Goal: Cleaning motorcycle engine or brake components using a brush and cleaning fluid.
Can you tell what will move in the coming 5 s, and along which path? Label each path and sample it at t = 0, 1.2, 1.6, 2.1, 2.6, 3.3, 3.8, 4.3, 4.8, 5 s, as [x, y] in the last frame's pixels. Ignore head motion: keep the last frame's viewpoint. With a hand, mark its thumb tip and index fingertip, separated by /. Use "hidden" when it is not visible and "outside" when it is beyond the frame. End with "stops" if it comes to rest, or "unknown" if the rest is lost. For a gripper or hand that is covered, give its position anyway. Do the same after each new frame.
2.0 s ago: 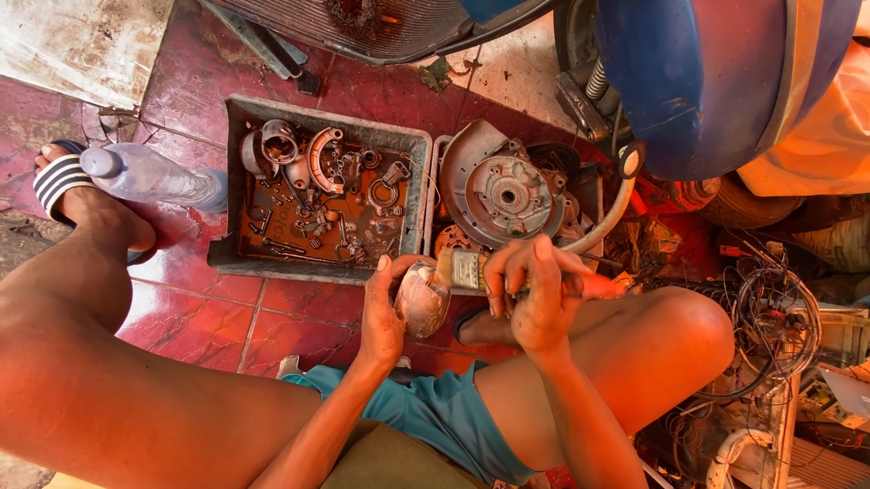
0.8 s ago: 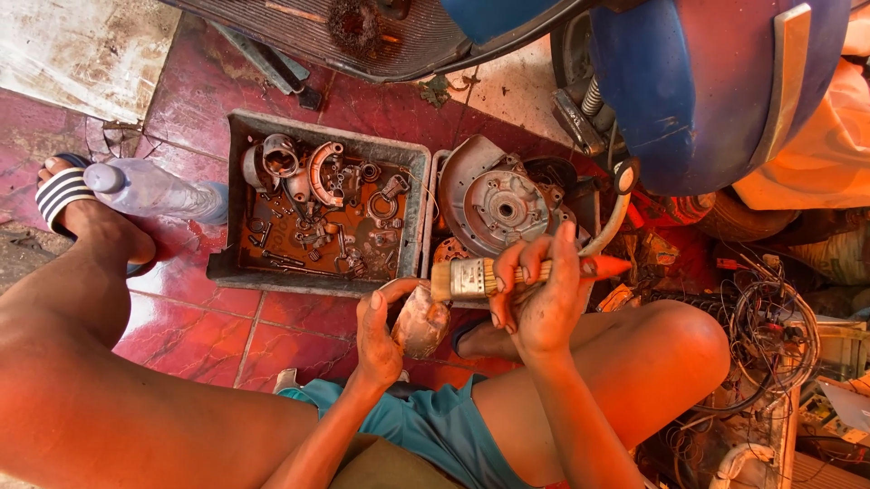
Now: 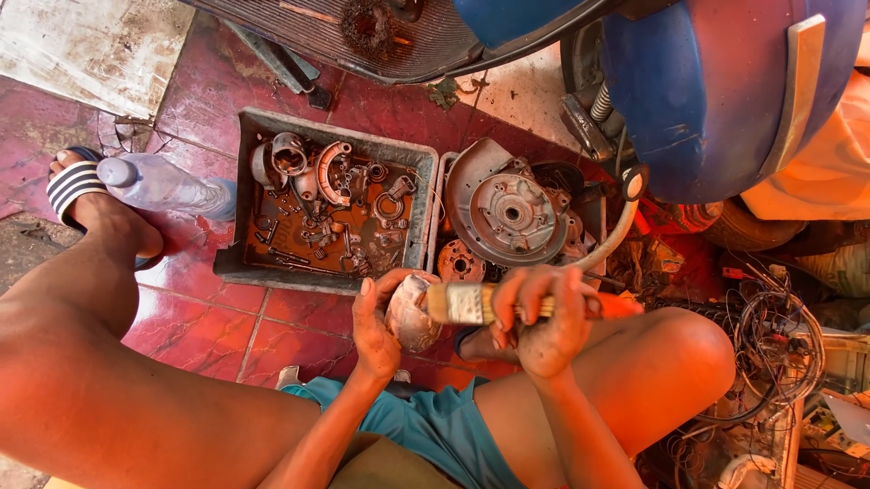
silver metal engine cover: [413, 314] [415, 315] [418, 310] [403, 295] [384, 291] [386, 294] [378, 288] [384, 286] [387, 273] [386, 272]
paintbrush with red-tipped handle: [523, 304] [509, 327] [518, 319] [502, 310] [473, 309] [479, 314] [461, 319] [460, 312] [448, 317] [453, 311]
left hand: [368, 282]/[427, 276] [377, 278]/[429, 273] [374, 279]/[425, 272] [361, 264]/[414, 263] [346, 256]/[399, 257] [354, 255]/[420, 258] [347, 247]/[406, 248] [357, 249]/[409, 249] [356, 246]/[397, 251] [356, 248]/[398, 250]
right hand: [582, 273]/[533, 321] [556, 332]/[499, 356] [565, 327]/[513, 346] [519, 303]/[494, 340] [483, 283]/[465, 336] [498, 303]/[477, 343] [454, 295]/[450, 346] [454, 282]/[455, 336] [440, 295]/[443, 349] [453, 282]/[443, 339]

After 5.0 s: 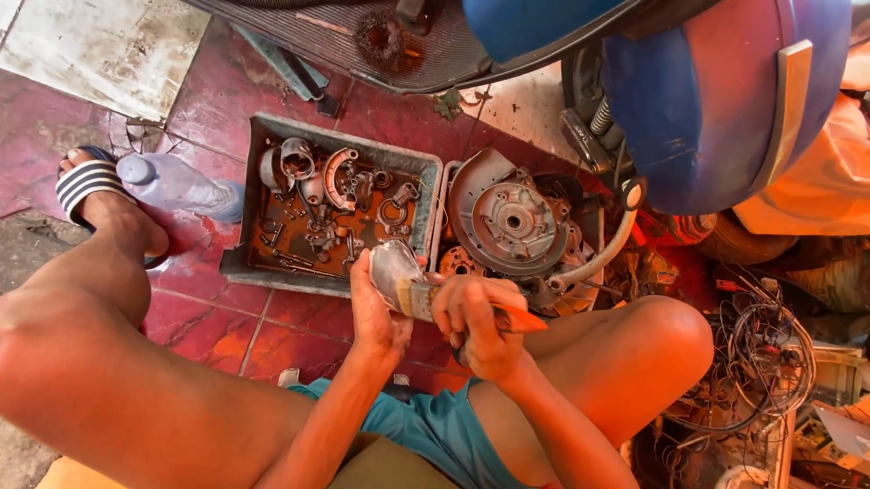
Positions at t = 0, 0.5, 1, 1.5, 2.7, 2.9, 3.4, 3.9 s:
silver metal engine cover: [396, 274] [406, 277] [418, 280] [412, 283] [405, 290] [406, 290] [411, 292] [392, 292]
paintbrush with red-tipped handle: [466, 308] [478, 309] [482, 297] [491, 294] [458, 298] [450, 306] [454, 305] [441, 311]
left hand: [367, 249]/[407, 253] [372, 252]/[408, 250] [396, 243]/[407, 266] [373, 249]/[407, 239] [365, 251]/[404, 249] [379, 251]/[389, 246] [384, 254]/[386, 250] [361, 262]/[391, 263]
right hand: [468, 280]/[455, 336] [476, 286]/[460, 337] [491, 261]/[467, 314] [518, 259]/[482, 308] [435, 275]/[418, 274] [428, 281]/[412, 270] [431, 282]/[417, 276] [417, 286]/[404, 289]

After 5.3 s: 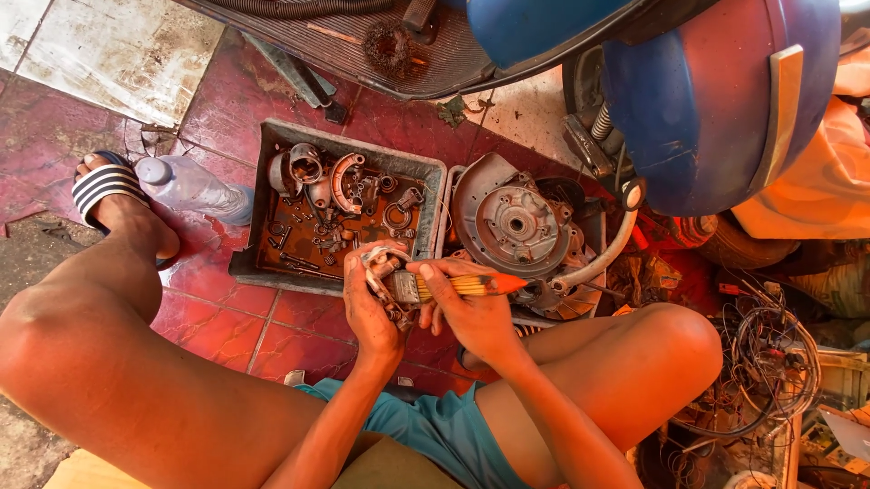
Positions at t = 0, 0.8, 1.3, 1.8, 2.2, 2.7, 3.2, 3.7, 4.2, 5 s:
silver metal engine cover: [390, 283] [404, 281] [403, 277] [402, 280] [405, 284] [410, 282] [402, 277] [397, 285] stops
paintbrush with red-tipped handle: [454, 285] [465, 291] [466, 296] [464, 300] [462, 304] [463, 313] [461, 313] [450, 308] [434, 322] [439, 316]
left hand: [353, 255]/[377, 246] [376, 260]/[398, 261] [377, 246]/[397, 256] [377, 252]/[402, 257] [379, 252]/[404, 253] [377, 252]/[399, 261] [375, 249]/[406, 256] [370, 251]/[405, 254] [379, 264]/[369, 254] [368, 264]/[358, 256]
right hand: [424, 270]/[410, 269] [434, 273]/[417, 272] [433, 277]/[414, 280] [433, 280]/[416, 314] [442, 279]/[424, 270] [438, 287]/[416, 287] [435, 288]/[417, 300] [425, 284]/[419, 323] [403, 307]/[393, 304] [408, 294]/[394, 293]

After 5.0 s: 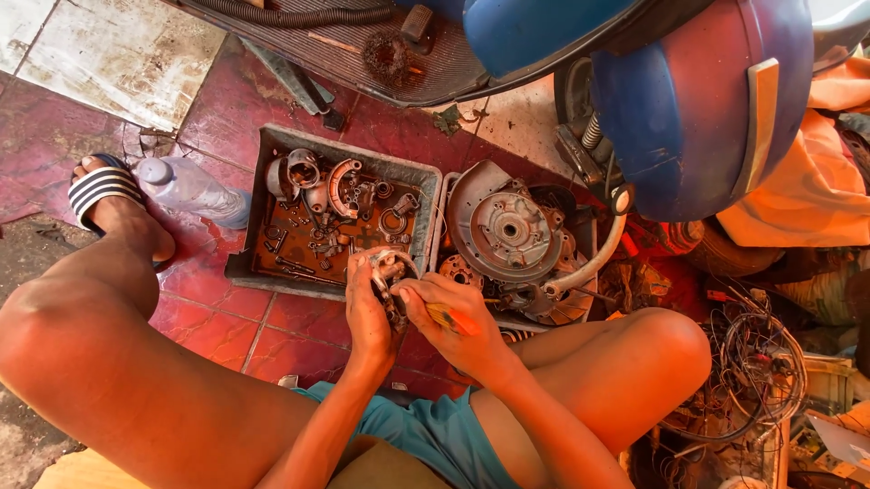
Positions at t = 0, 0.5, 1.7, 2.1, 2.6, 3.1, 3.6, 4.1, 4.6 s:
silver metal engine cover: [391, 285] [389, 285] [388, 286] [399, 292] [408, 295] [409, 291] [404, 289] [398, 289] [396, 293]
paintbrush with red-tipped handle: [435, 312] [463, 275] [467, 270] [459, 313] [461, 319] [455, 303] [455, 313] [446, 315] [449, 301]
left hand: [365, 264]/[355, 258] [353, 253]/[375, 252] [354, 253]/[373, 241] [362, 264]/[377, 262] [376, 264]/[398, 265] [383, 268]/[401, 257] [376, 261]/[402, 256] [369, 269]/[370, 261] [371, 268]/[395, 260]
right hand: [405, 291]/[391, 290] [459, 253]/[431, 258] [473, 247]/[438, 248] [427, 289]/[416, 278] [436, 294]/[422, 282] [428, 278]/[416, 281] [425, 292]/[410, 291] [413, 293]/[402, 286] [411, 284]/[404, 285]

